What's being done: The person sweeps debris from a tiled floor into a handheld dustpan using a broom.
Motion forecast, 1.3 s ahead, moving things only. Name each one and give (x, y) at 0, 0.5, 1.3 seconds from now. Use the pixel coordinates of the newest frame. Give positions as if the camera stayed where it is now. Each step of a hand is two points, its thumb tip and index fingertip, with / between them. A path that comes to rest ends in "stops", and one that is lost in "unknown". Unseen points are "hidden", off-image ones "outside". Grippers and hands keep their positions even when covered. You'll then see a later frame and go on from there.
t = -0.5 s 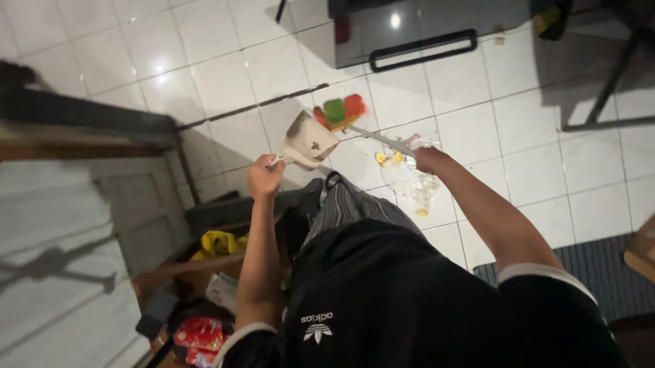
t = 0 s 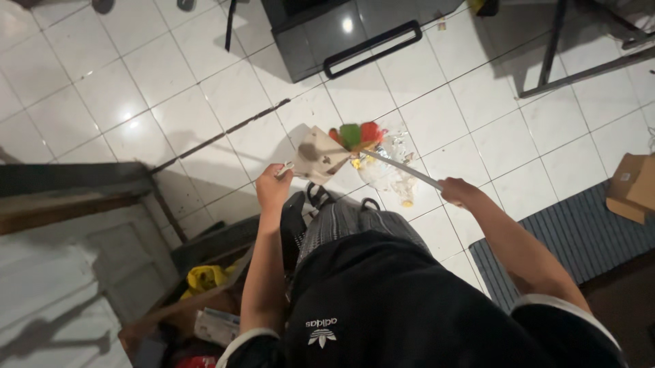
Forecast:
broom with red and green bristles: (364, 151) (359, 107) (364, 117)
beige long-handled dustpan: (319, 156) (315, 145) (312, 139)
left hand: (290, 169)/(282, 165) (274, 159)/(264, 155) (285, 160)/(274, 157)
right hand: (445, 191)/(439, 187) (451, 180)/(447, 164) (420, 167)/(415, 163)

